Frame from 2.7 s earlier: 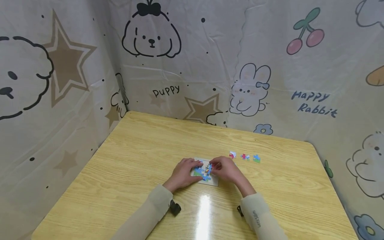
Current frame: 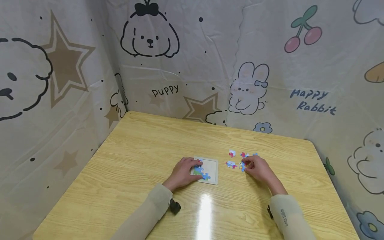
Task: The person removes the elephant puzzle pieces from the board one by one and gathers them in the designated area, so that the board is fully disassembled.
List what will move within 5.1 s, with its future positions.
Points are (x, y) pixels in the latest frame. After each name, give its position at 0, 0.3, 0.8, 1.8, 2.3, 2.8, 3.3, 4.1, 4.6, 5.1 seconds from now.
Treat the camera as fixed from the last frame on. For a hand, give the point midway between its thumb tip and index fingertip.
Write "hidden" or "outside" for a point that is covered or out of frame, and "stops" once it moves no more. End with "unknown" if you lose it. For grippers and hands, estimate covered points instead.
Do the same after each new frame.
blue puzzle piece with green edge: (206, 177) (206, 177) (206, 177) (205, 177) (205, 177) (205, 176) (205, 176) (208, 175) (212, 174) (220, 173)
right hand: (242, 165) (243, 165) (232, 162) (204, 174) (204, 175) (204, 175) (204, 175) (208, 174) (212, 173) (220, 172)

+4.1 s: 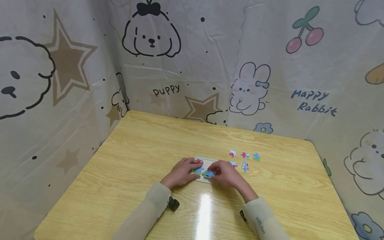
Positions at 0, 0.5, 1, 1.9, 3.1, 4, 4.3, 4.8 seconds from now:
blue puzzle piece with green edge: (208, 175) (213, 174) (220, 173) (247, 169) (258, 167) stops
right hand: (208, 173) (213, 173) (221, 172) (246, 168) (256, 166) stops

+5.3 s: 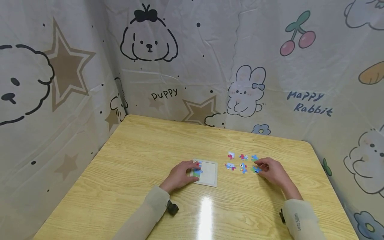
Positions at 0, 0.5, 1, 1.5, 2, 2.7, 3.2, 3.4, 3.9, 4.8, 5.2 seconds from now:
yellow and red puzzle piece: (198, 164) (198, 164) (198, 164) (197, 165) (198, 165) (197, 164) (199, 164) (202, 165) (211, 168) (229, 174) (229, 177)
right hand: (254, 167) (237, 159) (207, 162) (199, 165) (199, 165) (199, 163) (201, 163) (203, 164) (213, 166) (231, 173) (231, 176)

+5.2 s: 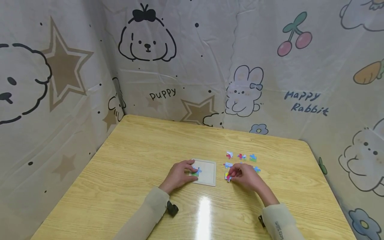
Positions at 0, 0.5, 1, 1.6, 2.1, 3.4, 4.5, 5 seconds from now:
right hand: (229, 175) (229, 177) (229, 177) (211, 169) (199, 170) (197, 170) (201, 168) (204, 168)

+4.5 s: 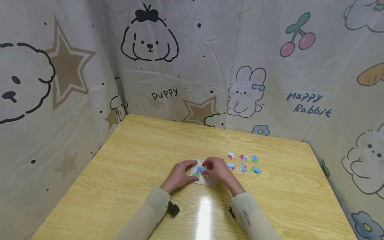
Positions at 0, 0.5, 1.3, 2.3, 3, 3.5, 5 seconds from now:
light blue puzzle piece: (202, 169) (205, 170) (213, 170) (231, 173) (242, 177) (244, 179) (245, 181)
right hand: (202, 168) (205, 168) (214, 167) (231, 172) (241, 176) (244, 178) (244, 180)

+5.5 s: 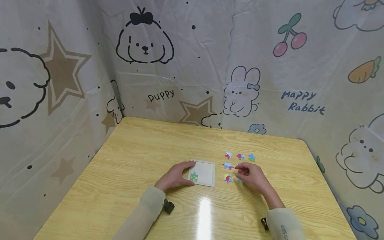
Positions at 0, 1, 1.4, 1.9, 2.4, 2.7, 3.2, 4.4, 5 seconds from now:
green corner puzzle piece: (194, 177) (194, 177) (194, 176) (194, 177) (194, 177) (196, 177) (200, 176) (214, 177) (225, 176)
right hand: (234, 171) (196, 173) (195, 175) (195, 176) (195, 176) (197, 176) (201, 175) (215, 174) (226, 174)

